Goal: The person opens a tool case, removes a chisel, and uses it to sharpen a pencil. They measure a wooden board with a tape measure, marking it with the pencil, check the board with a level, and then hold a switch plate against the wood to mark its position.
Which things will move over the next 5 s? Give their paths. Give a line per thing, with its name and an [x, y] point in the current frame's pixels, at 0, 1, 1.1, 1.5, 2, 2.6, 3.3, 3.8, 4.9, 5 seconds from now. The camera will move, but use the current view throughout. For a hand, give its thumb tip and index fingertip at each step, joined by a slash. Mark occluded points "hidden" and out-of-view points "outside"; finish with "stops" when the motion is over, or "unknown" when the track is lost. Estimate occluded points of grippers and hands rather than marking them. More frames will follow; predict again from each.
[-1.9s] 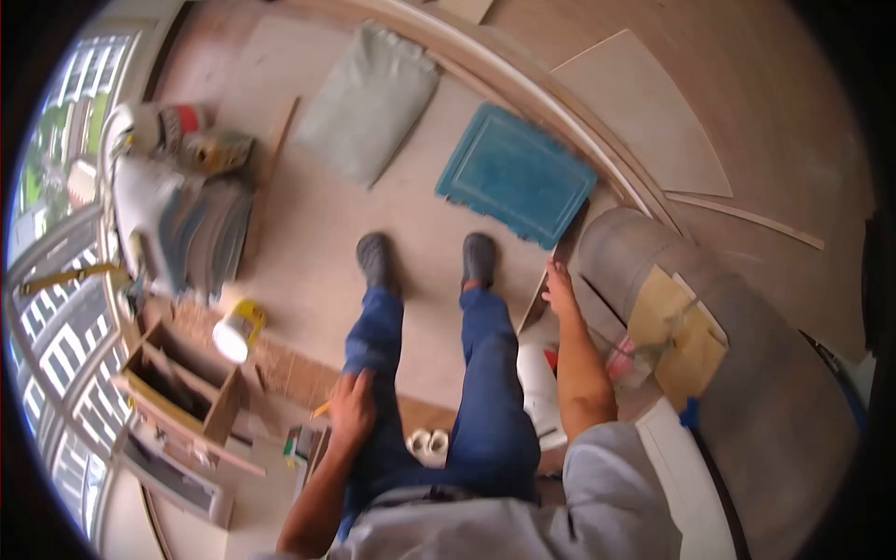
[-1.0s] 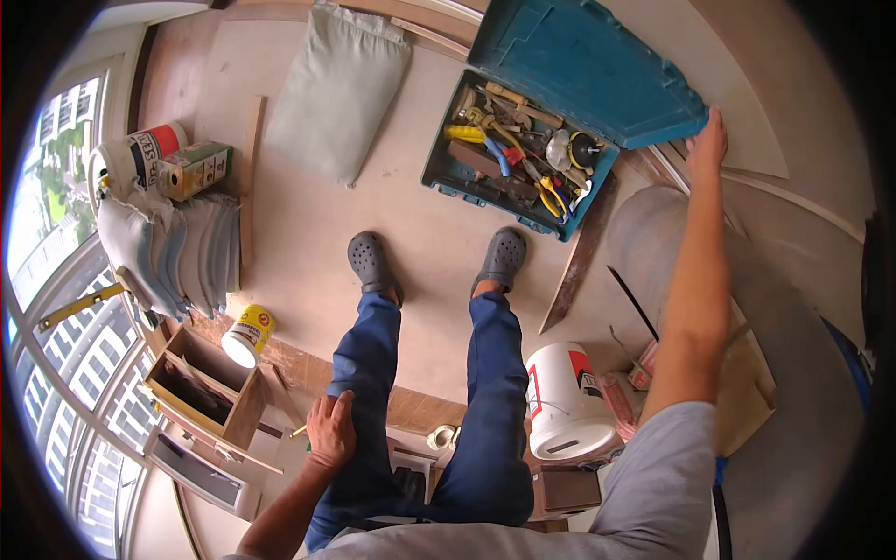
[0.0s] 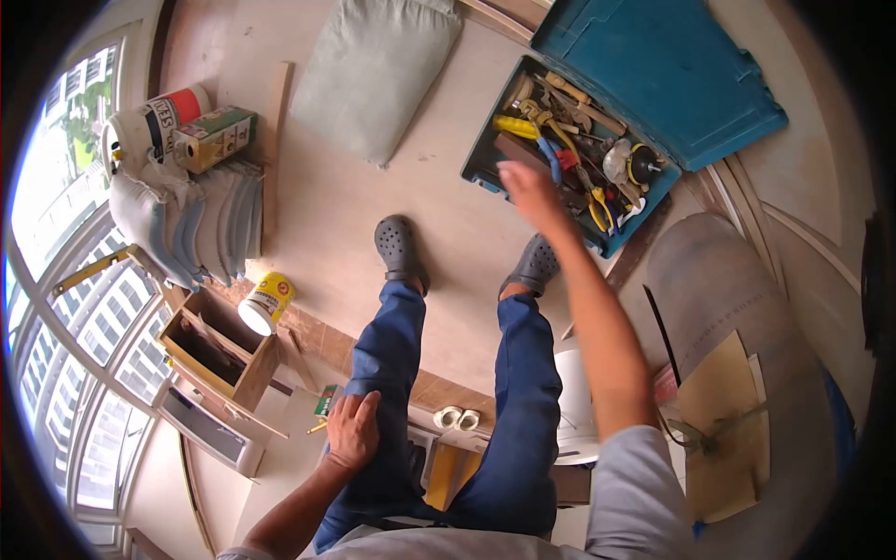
teal plastic tool case: [616, 119] [619, 97] [609, 104] [554, 187] [554, 187] [554, 187] hidden hidden hidden hidden
yellow pencil: [319, 427] [299, 423] [296, 425] [297, 429] hidden hidden hidden hidden [216, 413] [216, 411]
black-handled chisel: hidden hidden hidden [610, 442] [473, 487] [275, 512] [176, 483] [182, 477] [200, 408] [203, 410]
left hand: [370, 407]/[378, 390] [345, 400]/[347, 381] [341, 402]/[343, 383] [327, 415]/[329, 402] [348, 499]/[352, 495] [323, 513]/[326, 508] [261, 519]/[263, 521] [256, 487]/[256, 488] [217, 414]/[217, 409] [216, 412]/[216, 408]
right hand: [512, 170]/[511, 162] [696, 16]/[716, 4] [703, 26]/[726, 14] [605, 444]/[613, 428] [449, 478]/[471, 477] [278, 514]/[279, 508] [196, 480]/[194, 479] [193, 473]/[192, 474] [200, 409]/[201, 408] [199, 411]/[199, 410]

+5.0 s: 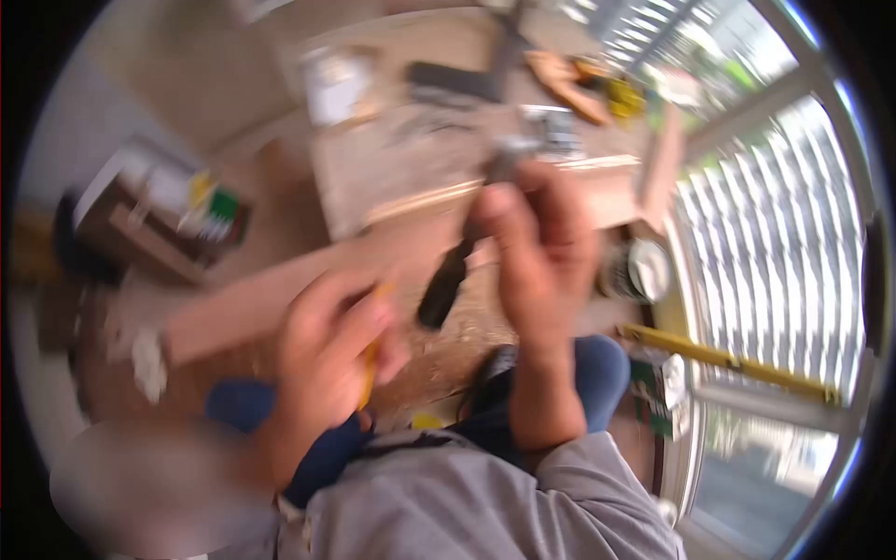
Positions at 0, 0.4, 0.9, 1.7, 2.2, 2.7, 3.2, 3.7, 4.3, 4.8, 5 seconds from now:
yellow pencil: [372, 350] [357, 462] [388, 446] [397, 446] [394, 445] [391, 445] hidden hidden [393, 439] stops
black-handled chisel: [465, 245] [409, 471] [402, 504] [398, 499] [394, 498] stops
left hand: [370, 296]/[386, 270] [355, 430]/[369, 397] [381, 464]/[392, 437] [390, 459]/[403, 444] [383, 458]/[391, 453] [385, 457]/[397, 450] [383, 455]/[394, 450] [389, 449]/[397, 446] [388, 450]/[399, 446] [385, 449]/[399, 451] [389, 450]/[401, 455]
right hand: [497, 188]/[495, 175] [420, 435]/[413, 407] [394, 476]/[390, 424] [398, 466]/[394, 425] [389, 467]/[383, 435] [389, 468]/[386, 426] [388, 467]/[384, 430] [394, 463]/[390, 429] [392, 463]/[388, 423] stops

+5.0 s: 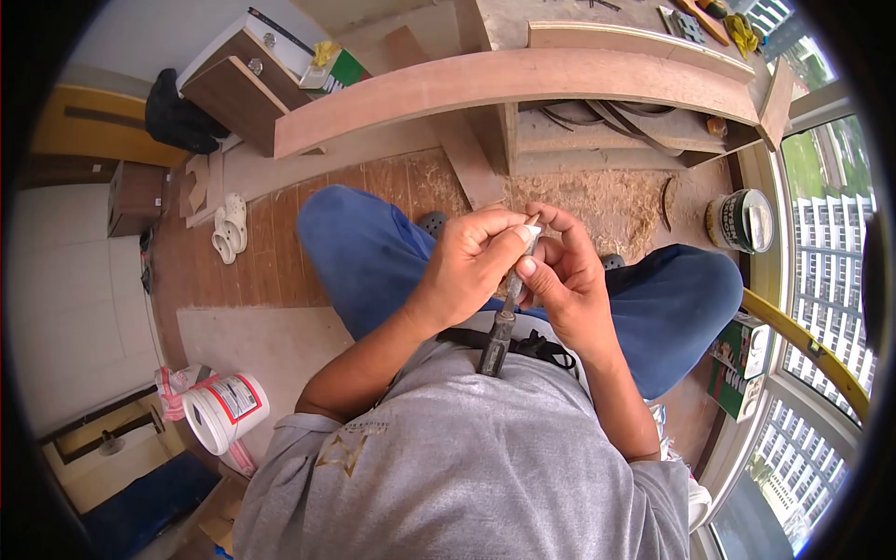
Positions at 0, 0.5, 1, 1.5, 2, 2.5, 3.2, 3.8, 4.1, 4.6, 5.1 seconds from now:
yellow pencil: [532, 220] [523, 236] [537, 215] [539, 219] [540, 223] hidden hidden hidden [521, 235] [543, 220] [543, 222]
right hand: [520, 256]/[529, 205] [535, 251]/[537, 213] [528, 249]/[533, 204] [532, 252]/[535, 214] [527, 256]/[531, 211] [525, 254]/[526, 218] [528, 255]/[527, 220] [531, 255]/[532, 215] [542, 250]/[543, 213] [534, 254]/[540, 206] [534, 257]/[534, 220]

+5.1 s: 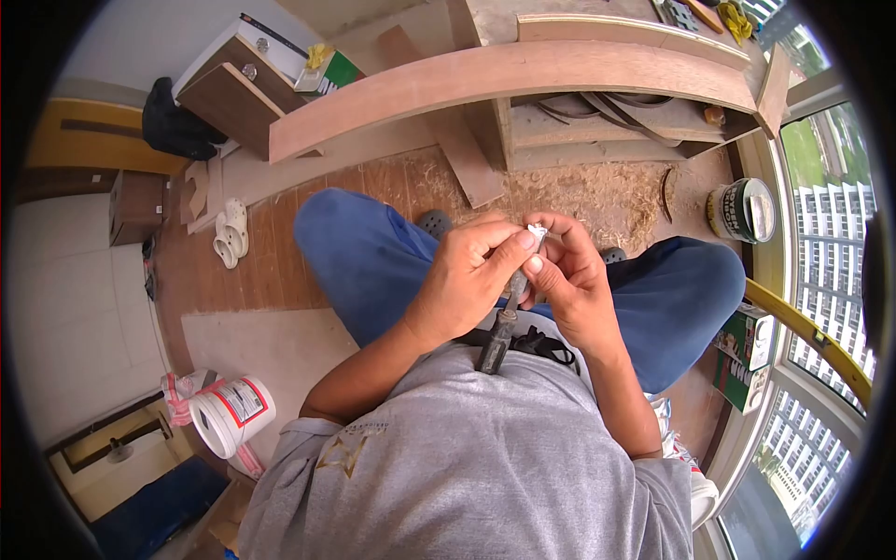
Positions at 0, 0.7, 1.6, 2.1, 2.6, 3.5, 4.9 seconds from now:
yellow pencil: [537, 216] [537, 219] [544, 212] [543, 216] [534, 221] [520, 230] hidden
left hand: [530, 236]/[530, 251] [528, 232]/[530, 247] [542, 226]/[555, 237] [538, 230]/[548, 235] [529, 236]/[531, 256] [522, 233]/[530, 233] [534, 229]/[534, 254]
right hand: [528, 252]/[527, 215] [526, 251]/[528, 206] [533, 245]/[538, 196] [535, 247]/[536, 202] [529, 253]/[523, 216] [542, 245]/[538, 211] [529, 251]/[529, 211]

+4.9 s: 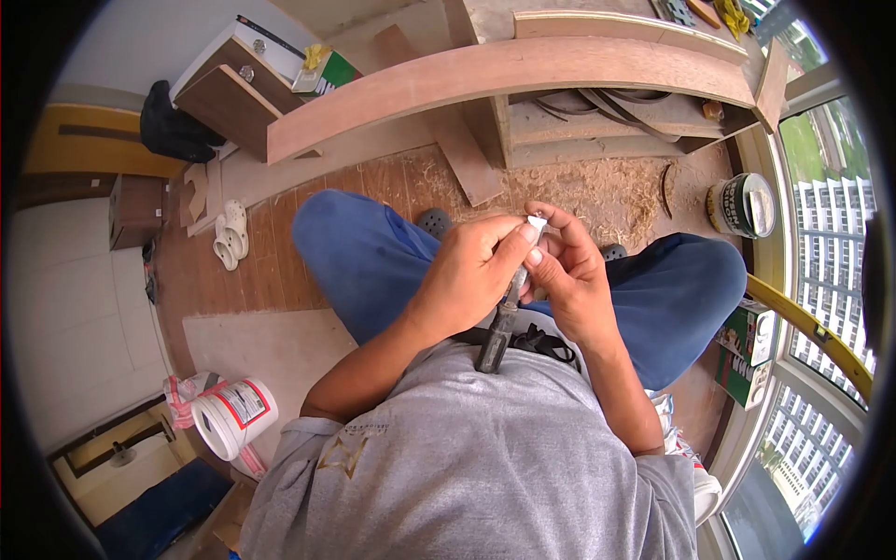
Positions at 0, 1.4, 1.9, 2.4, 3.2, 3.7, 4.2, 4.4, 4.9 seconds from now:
yellow pencil: hidden hidden [491, 255] [546, 215] [542, 214] [543, 215] [543, 215] hidden hidden
left hand: [533, 226]/[534, 250] [535, 223]/[539, 241] [512, 224]/[529, 224] [540, 227]/[552, 231] [534, 224]/[536, 241] [538, 228]/[534, 254] [536, 221]/[536, 248] [540, 224]/[539, 255] [535, 220]/[539, 248]

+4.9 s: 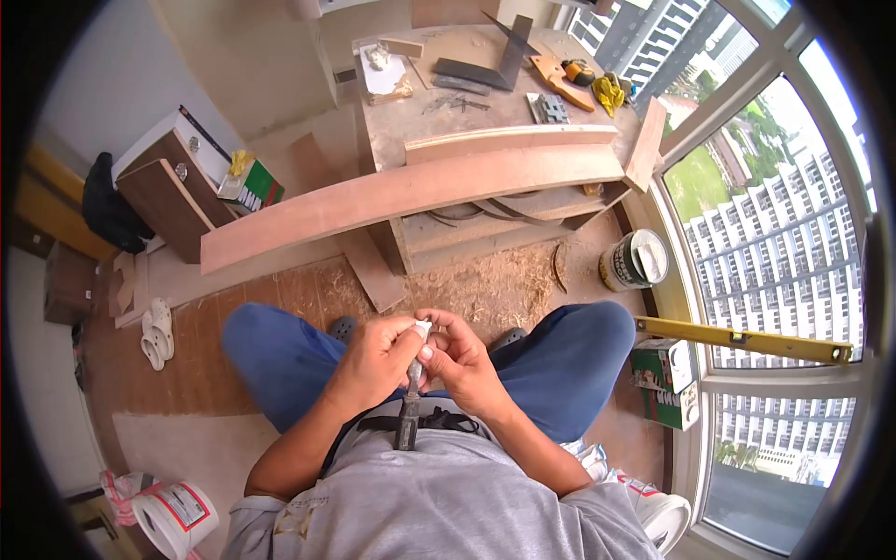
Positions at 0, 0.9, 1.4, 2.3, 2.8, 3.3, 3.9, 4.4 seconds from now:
left hand: [421, 323]/[428, 345] [415, 332]/[424, 347] [414, 321]/[431, 318] [421, 331]/[422, 353] [420, 330]/[421, 351] [422, 328]/[427, 349] [423, 326]/[428, 346] [423, 330]/[423, 340]

